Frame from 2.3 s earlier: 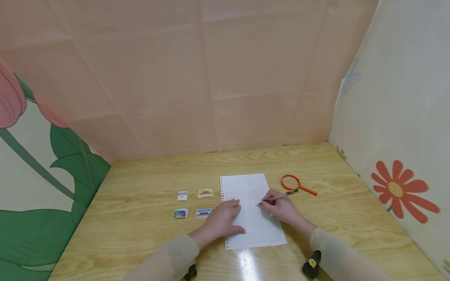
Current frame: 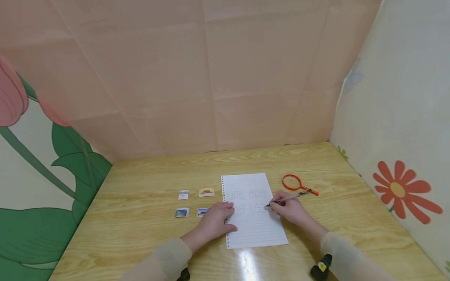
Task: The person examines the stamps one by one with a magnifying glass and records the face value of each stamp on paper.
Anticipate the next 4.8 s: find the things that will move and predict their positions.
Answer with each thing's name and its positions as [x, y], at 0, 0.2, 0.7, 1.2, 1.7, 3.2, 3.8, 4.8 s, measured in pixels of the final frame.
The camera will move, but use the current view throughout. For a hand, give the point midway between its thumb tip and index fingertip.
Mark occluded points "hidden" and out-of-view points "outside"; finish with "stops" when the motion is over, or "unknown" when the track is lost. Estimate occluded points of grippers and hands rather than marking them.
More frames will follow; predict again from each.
black pen: [288, 198] [293, 197] [288, 197] [290, 198] [291, 198] [292, 202] [300, 199] [308, 211]
right hand: [280, 204] [283, 203] [282, 202] [282, 202] [284, 204] [285, 208] [289, 203] [296, 198]

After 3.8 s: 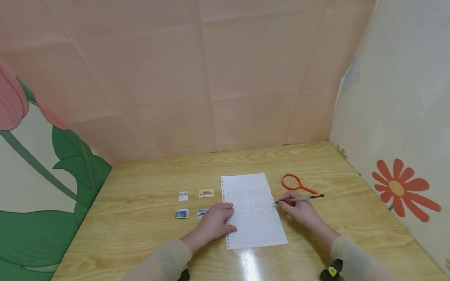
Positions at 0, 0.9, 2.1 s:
black pen: [299, 199] [307, 211] [338, 199]
right hand: [288, 203] [296, 197] [333, 182]

